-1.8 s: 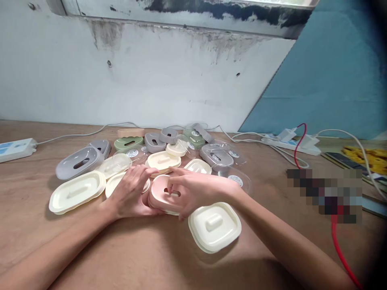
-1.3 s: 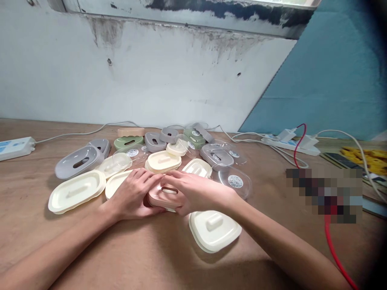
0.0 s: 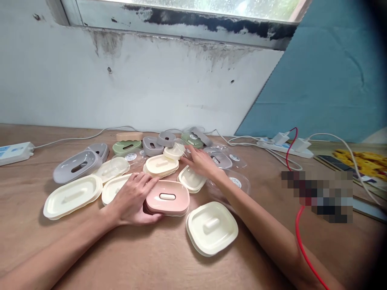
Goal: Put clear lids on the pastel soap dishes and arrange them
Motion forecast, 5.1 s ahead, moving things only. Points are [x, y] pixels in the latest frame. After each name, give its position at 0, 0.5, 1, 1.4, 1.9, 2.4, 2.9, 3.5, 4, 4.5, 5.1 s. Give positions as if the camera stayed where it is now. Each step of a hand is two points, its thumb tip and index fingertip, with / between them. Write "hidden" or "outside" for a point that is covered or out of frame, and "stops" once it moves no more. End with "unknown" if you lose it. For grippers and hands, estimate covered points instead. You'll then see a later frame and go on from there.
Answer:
pink soap dish: [167, 198] [166, 194] [164, 195] [165, 191] [164, 182] [165, 183] [170, 172] [168, 166] stops
clear lid with sticker: hidden [187, 173] [167, 190] [166, 187] [165, 179] [166, 179] [171, 170] [170, 163] stops
cream soap dish base: [192, 179] [192, 179] [192, 179] [192, 179] [193, 170] [197, 156] [168, 204] [165, 195] [159, 201] [167, 213] hidden
grey slotted soap dish tray: [77, 167] [77, 167] [77, 167] [77, 167] [77, 167] [77, 167] [77, 167] [82, 159] [132, 158] [165, 197] [163, 195]
clear lid with sticker: [232, 184] [232, 184] [232, 184] [232, 184] [232, 184] [232, 184] [232, 184] [232, 184] [232, 184] [228, 187] [226, 190]
cream soap dish base: [161, 166] [161, 166] [161, 166] [161, 166] [161, 166] [161, 166] [168, 156] [168, 151] stops
left hand: [160, 215]/[162, 180] [161, 212]/[157, 181] [160, 210]/[159, 178] [158, 203]/[159, 171] [156, 192]/[153, 167] [153, 190]/[151, 193] [141, 181]/[154, 175] [99, 159]/[84, 149] [136, 173]/[127, 143] [161, 214]/[168, 191] [161, 212]/[166, 190]
right hand: [182, 158]/[185, 148] [190, 189]/[176, 164] [180, 206]/[167, 181] [179, 205]/[166, 176] [204, 179]/[183, 161] [200, 166]/[195, 146] [178, 225]/[166, 197] [171, 214]/[161, 180] [175, 214]/[158, 181] [186, 217]/[161, 174] [217, 195]/[211, 177]

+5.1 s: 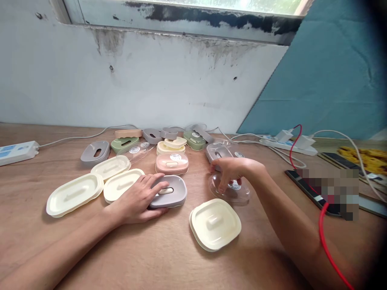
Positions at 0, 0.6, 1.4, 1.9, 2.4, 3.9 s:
grey slotted soap dish tray: [167, 192] [168, 193] [170, 195] [168, 195] [170, 196] [204, 157]
clear lid with sticker: [230, 187] [216, 182] [172, 188] [170, 190] [171, 192] [204, 153]
left hand: [165, 209]/[170, 187] [156, 209]/[168, 183] [163, 215]/[161, 172] [161, 210]/[162, 172] [161, 211]/[161, 176] [148, 178]/[152, 163]
right hand: [220, 192]/[214, 174] [213, 189]/[218, 181] [179, 209]/[160, 174] [177, 211]/[158, 179] [175, 216]/[158, 177] [201, 166]/[200, 144]

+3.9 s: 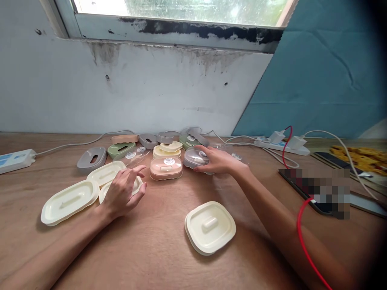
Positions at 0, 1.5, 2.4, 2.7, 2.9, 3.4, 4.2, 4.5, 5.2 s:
cream soap dish base: [121, 190] [154, 198] [163, 199] [164, 198] [164, 200] [169, 209] hidden hidden hidden
grey slotted soap dish tray: [218, 151] [216, 156] [204, 150] [175, 172] [165, 180] [161, 193] [161, 197] stops
left hand: [143, 183]/[146, 168] [161, 202]/[157, 193] [160, 211]/[166, 186] [162, 214]/[160, 177] [160, 213]/[156, 175] [160, 211]/[158, 179] [158, 211]/[163, 202] stops
right hand: [195, 169]/[194, 148] [211, 158]/[220, 143] [214, 142]/[214, 137] [190, 169]/[184, 156] [180, 185]/[173, 169] [179, 209]/[162, 180] [176, 214]/[155, 184] [175, 216]/[155, 179] [215, 178]/[219, 159]

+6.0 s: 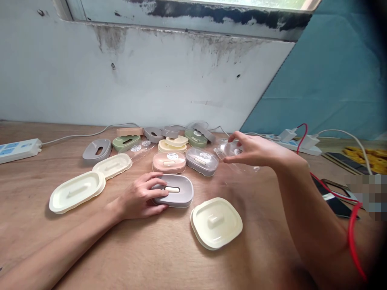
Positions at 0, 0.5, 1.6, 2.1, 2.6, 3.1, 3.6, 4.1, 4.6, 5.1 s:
grey slotted soap dish tray: [173, 191] [173, 193] [169, 192] [155, 193] [148, 181] stops
clear lid with sticker: [230, 151] [180, 180] [169, 187] [155, 187] [147, 176] stops
cream soap dish base: [216, 223] [216, 223] [216, 223] [216, 223] [216, 223] [215, 223] [181, 196] stops
left hand: [165, 204]/[169, 195] [166, 206]/[168, 172] [163, 206]/[166, 175] [156, 209]/[156, 178] [154, 185]/[149, 170] [154, 183]/[154, 170] stops
right hand: [223, 159]/[228, 144] [181, 196]/[170, 172] [173, 216]/[160, 173] [185, 199]/[161, 184] [213, 162]/[213, 158] [206, 216]/[206, 200] [177, 182]/[176, 180] [219, 143]/[220, 136] [211, 145]/[205, 145] [212, 132]/[214, 122]

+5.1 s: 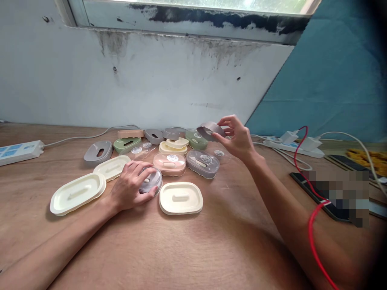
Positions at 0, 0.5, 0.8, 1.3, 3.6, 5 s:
clear lid with sticker: [148, 177] [140, 174] stops
cream soap dish base: [181, 198] [181, 198] [182, 201] [179, 209] hidden hidden
grey slotted soap dish tray: [210, 131] [185, 165] [184, 182] [178, 194] [182, 200] [179, 198]
clear lid with sticker: [247, 158] [247, 158] [247, 158] [247, 158] [200, 189] [180, 192]
left hand: [154, 185]/[157, 173] [163, 202]/[165, 181] [165, 204]/[164, 182] [163, 203]/[169, 194] [169, 214]/[172, 208] [170, 210]/[172, 182]
right hand: [212, 134]/[215, 124] [208, 170]/[191, 163] [216, 186]/[198, 181] [195, 220]/[187, 194] [218, 206]/[198, 182] [194, 214]/[169, 178]

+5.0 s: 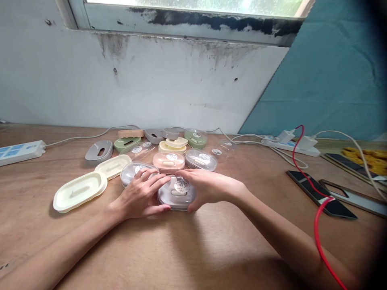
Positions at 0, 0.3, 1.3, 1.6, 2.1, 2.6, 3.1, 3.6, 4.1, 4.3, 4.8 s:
grey slotted soap dish tray: [177, 194] [177, 196] [198, 177] [201, 177] stops
clear lid with sticker: [178, 188] [178, 191] [198, 172] [201, 171] [203, 171] stops
cream soap dish base: [113, 168] [113, 168] [117, 165] [112, 159] [115, 158] [147, 169] [178, 211] stops
green slotted soap dish tray: [195, 139] [195, 139] [195, 139] [195, 139] [195, 139] [195, 139] [194, 136] [197, 136] [202, 132] [204, 129] [204, 134]
left hand: [169, 206]/[170, 179] [169, 210]/[172, 181] [122, 170]/[121, 162] [116, 166]/[112, 155] [120, 166]/[112, 157] [145, 183]/[147, 165] [175, 229]/[182, 207] stops
right hand: [192, 209]/[168, 175] [190, 212]/[174, 181] [203, 181]/[185, 164] [200, 177]/[189, 164] [201, 178]/[195, 165] [202, 167]/[199, 156] [192, 142]/[203, 136] [196, 140]/[203, 133] [202, 128]/[210, 116] [201, 126]/[204, 115] [194, 130]/[199, 119]

